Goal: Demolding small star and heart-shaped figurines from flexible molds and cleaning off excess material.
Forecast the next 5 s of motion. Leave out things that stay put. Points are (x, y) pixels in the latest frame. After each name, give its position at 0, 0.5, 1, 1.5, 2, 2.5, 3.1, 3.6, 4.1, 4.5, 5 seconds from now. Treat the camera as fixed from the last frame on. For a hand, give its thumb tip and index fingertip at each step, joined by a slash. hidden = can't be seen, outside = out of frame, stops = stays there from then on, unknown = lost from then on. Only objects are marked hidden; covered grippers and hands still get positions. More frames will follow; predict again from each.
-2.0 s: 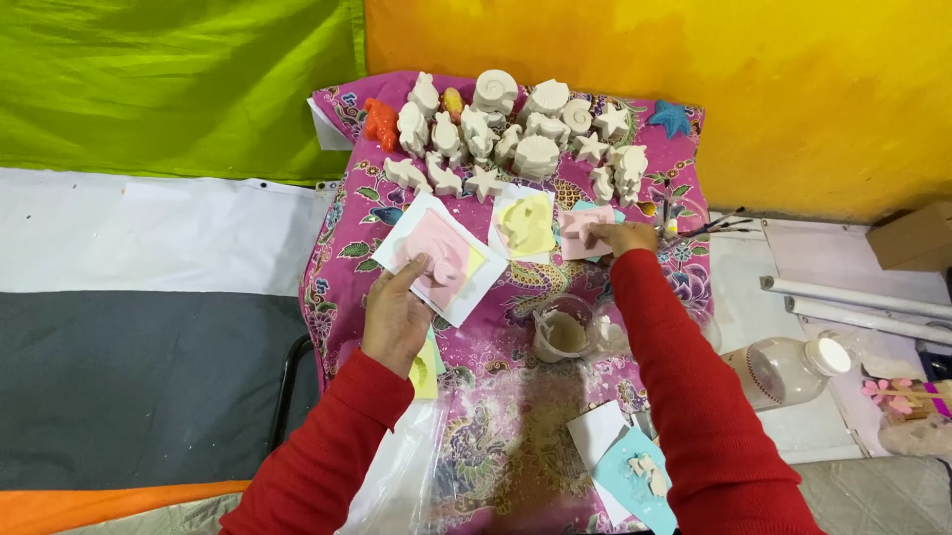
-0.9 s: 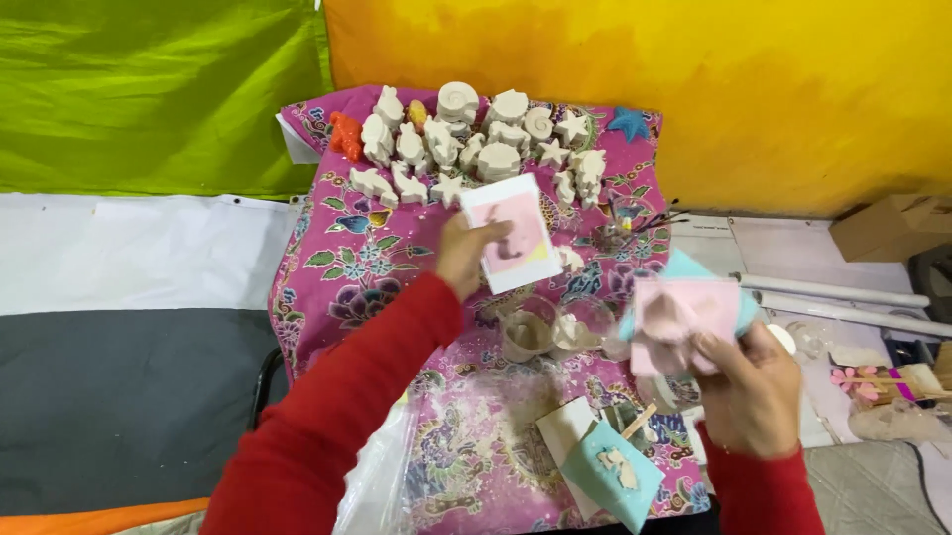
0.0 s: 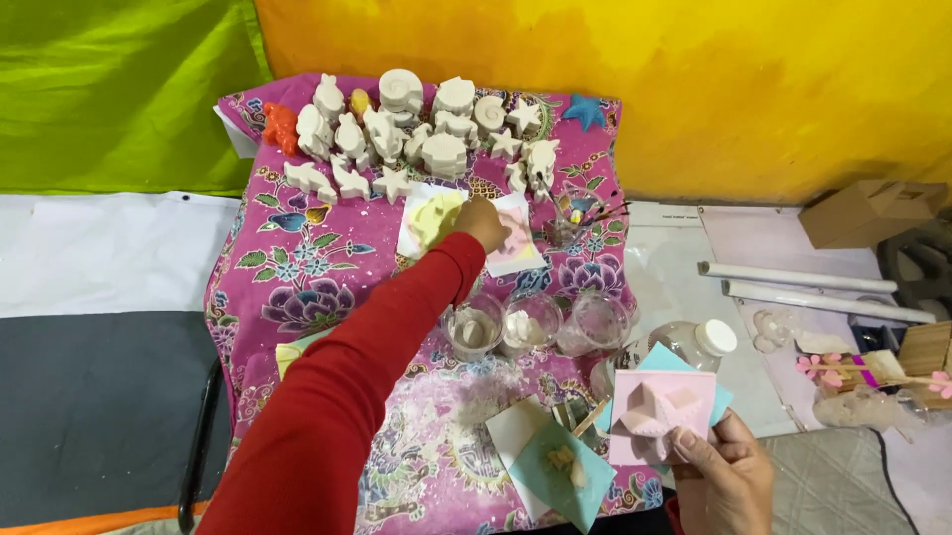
pink star mold: (662, 416) (529, 411) (521, 459) (545, 457) (555, 420) (411, 411) (411, 464) (415, 454) (428, 439) (444, 454) (438, 470)
teal backing paper: (665, 363) (521, 353) (506, 411) (532, 415) (553, 366) (439, 438) (404, 427) (436, 424) (540, 435) (485, 494) (449, 495)
left hand: (502, 231)/(484, 216) (468, 332)/(467, 306) (465, 203)/(471, 203) (475, 190)/(480, 185) (478, 169)/(480, 172) (411, 449)/(435, 426) (386, 439)/(404, 416) (381, 431)/(401, 417) (396, 441)/(413, 412) (417, 451)/(433, 423) (423, 466)/(441, 446)
right hand: (685, 441)/(683, 399) (552, 420)/(547, 383) (536, 480)/(538, 437) (564, 479)/(562, 440) (577, 438)/(575, 407) (437, 466)/(439, 460) (423, 475)/(414, 454) (465, 426)/(456, 437) (577, 441)/(570, 435) (495, 502)/(495, 501) (459, 501)/(455, 487)

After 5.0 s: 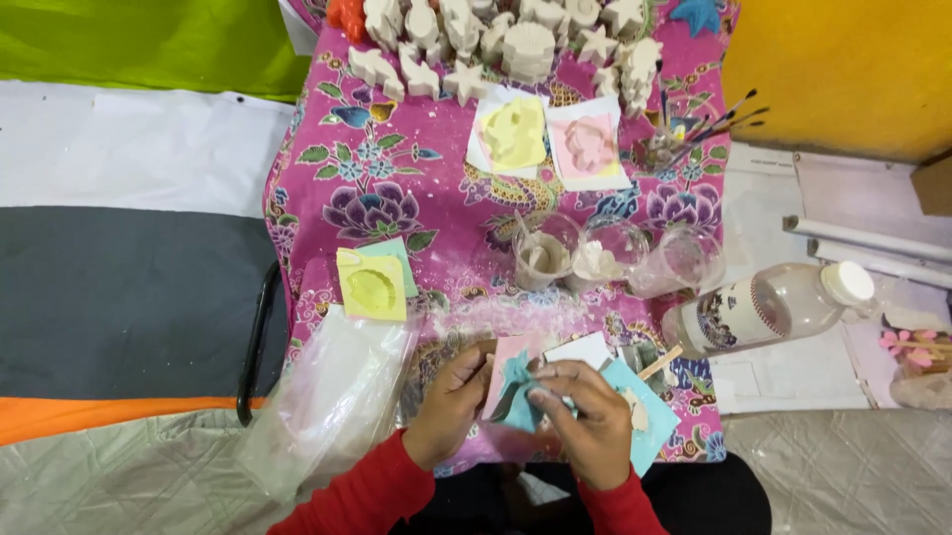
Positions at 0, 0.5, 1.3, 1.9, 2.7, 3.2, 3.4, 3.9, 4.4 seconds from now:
pink star mold: (510, 372) (468, 331) (388, 350) (392, 354) (446, 311) (475, 311) stops
teal backing paper: (519, 395) (614, 400) (601, 359) stops
wooden craft stick: (660, 361) (660, 361) (660, 361) (660, 361) (665, 364) (703, 351) (639, 336) (489, 302) (489, 304)
left hand: (496, 365)/(514, 350) (439, 331)/(457, 308) (358, 345)/(383, 317) (360, 350)/(387, 325) (411, 300)/(442, 287) (447, 288)/(476, 282) (444, 284)/(473, 275) (438, 284)/(466, 274) (442, 291)/(468, 282)
right hand: (533, 399)/(531, 386) (628, 385)/(631, 373) (686, 371)/(691, 363) (640, 363)/(644, 358) (686, 369)/(668, 355) (718, 351)/(710, 357) (696, 353)/(697, 356) (500, 325)/(503, 303) (503, 322)/(499, 304)

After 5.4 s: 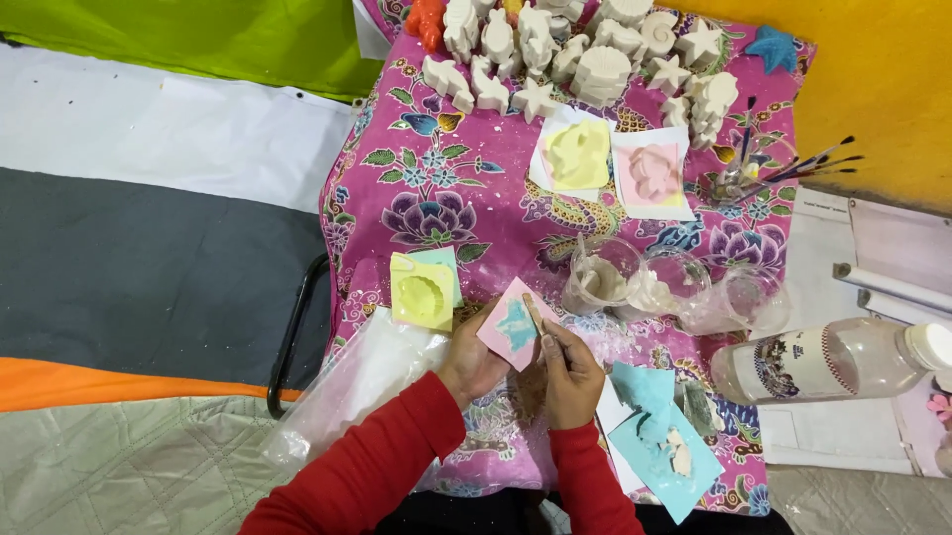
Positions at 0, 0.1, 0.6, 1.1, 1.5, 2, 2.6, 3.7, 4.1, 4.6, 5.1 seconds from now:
wooden craft stick: (535, 317) (529, 321) (533, 320) (519, 328) (532, 320) (522, 325) (518, 322) (517, 336) (518, 324) (515, 333) (512, 330)
right hand: (546, 338)/(545, 319) (541, 340)/(540, 322) (542, 340)/(540, 322) (532, 345)/(529, 329) (542, 344)/(540, 327) (538, 347)/(536, 330) (535, 347)/(531, 330) (535, 345)/(527, 334) (537, 340)/(527, 330) (538, 346)/(530, 335) (527, 348)/(522, 333)

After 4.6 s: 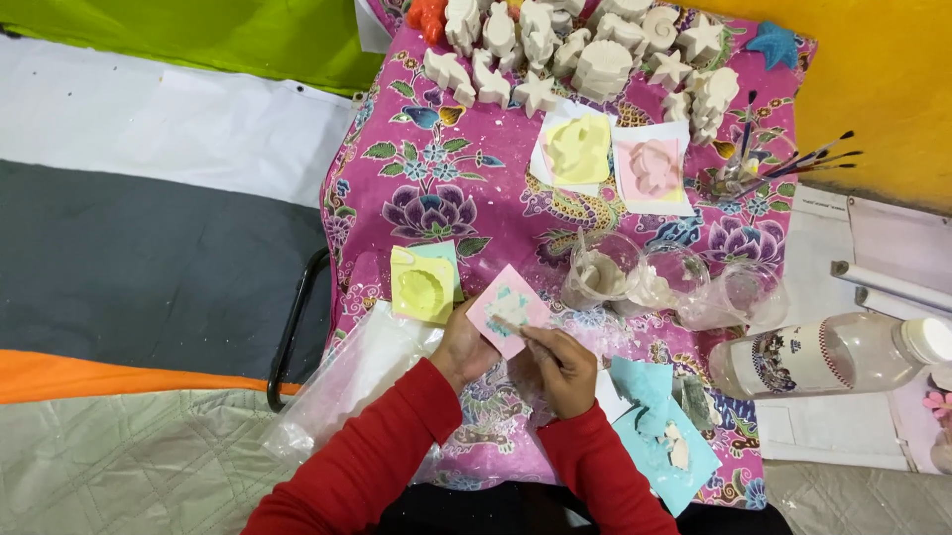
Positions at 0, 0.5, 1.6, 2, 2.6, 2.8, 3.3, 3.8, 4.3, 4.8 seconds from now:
wooden craft stick: (513, 327) (511, 324) (530, 302) (517, 310) (518, 310) (513, 315) (524, 315) (523, 317) (519, 326) (541, 313)
left hand: (486, 293)/(511, 296) (481, 293)/(507, 293) (471, 294)/(495, 285) (472, 292)/(497, 281) (472, 292)/(498, 282) (472, 292)/(498, 281) (471, 293)/(499, 281) (477, 295)/(506, 285) (477, 290)/(503, 275) (480, 291)/(504, 276)
right hand: (536, 340)/(529, 329) (526, 342)/(520, 327) (540, 326)/(540, 307) (530, 329)/(528, 314) (533, 329)/(530, 313) (533, 331)/(529, 317) (541, 334)/(534, 321) (539, 342)/(537, 329) (535, 349)/(530, 332) (554, 339)/(552, 322)

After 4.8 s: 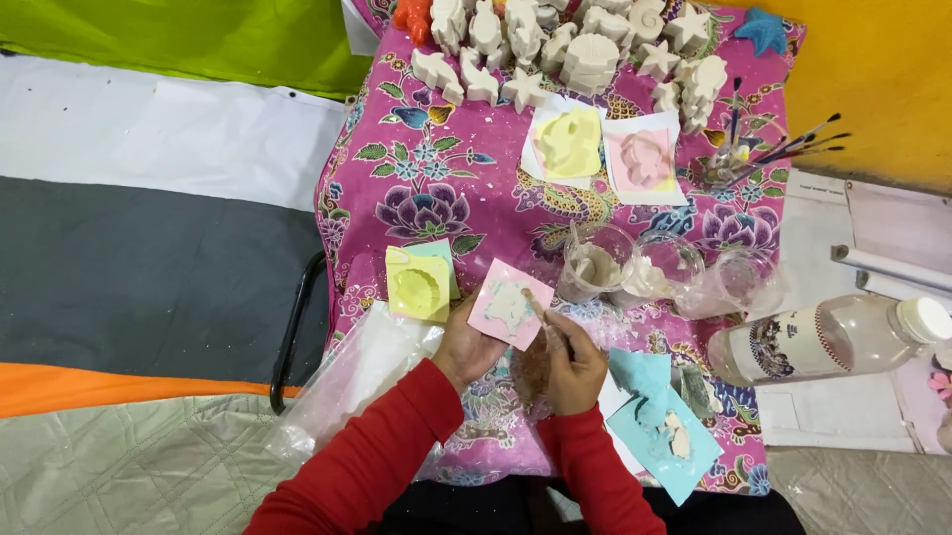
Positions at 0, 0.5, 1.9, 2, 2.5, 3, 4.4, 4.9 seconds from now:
wooden craft stick: (535, 308) (539, 310) (516, 319) (531, 304) (525, 310) (516, 315) (517, 307) (526, 304)
left hand: (476, 288)/(499, 273) (475, 287)/(501, 275) (481, 287)/(507, 278) (484, 288)/(509, 280) (492, 291)/(511, 285) (492, 287)/(513, 283) (489, 289)/(508, 287) (496, 294)/(509, 288)

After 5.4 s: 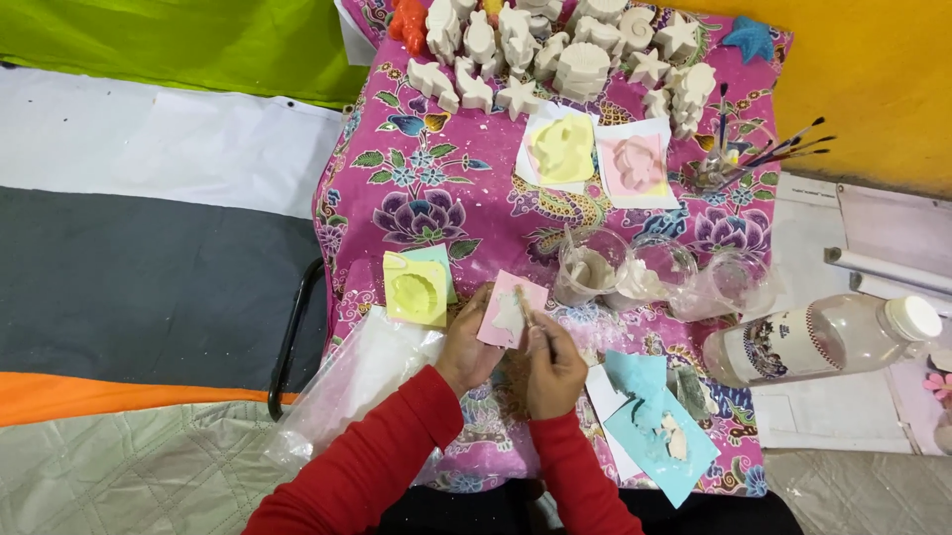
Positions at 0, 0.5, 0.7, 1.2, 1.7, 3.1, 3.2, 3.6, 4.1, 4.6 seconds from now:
wooden craft stick: (525, 308) (526, 305) (507, 314) (518, 307) (499, 325) (515, 315) (511, 312) (510, 314) (529, 302) (539, 294)
left hand: (490, 296)/(504, 289) (491, 297)/(503, 293) (489, 295)/(502, 290) (489, 297)/(504, 295) (485, 297)/(503, 289) (470, 292)/(495, 284) (468, 293)/(495, 285) (469, 290)/(498, 282) stops
right hand: (534, 331)/(535, 313) (537, 325)/(532, 308) (523, 329)/(519, 314) (535, 325)/(527, 309) (527, 338)/(520, 326) (535, 333)/(529, 318) (536, 334)/(530, 320) (527, 339)/(521, 329) (541, 326)/(537, 311) (561, 314)/(555, 298)

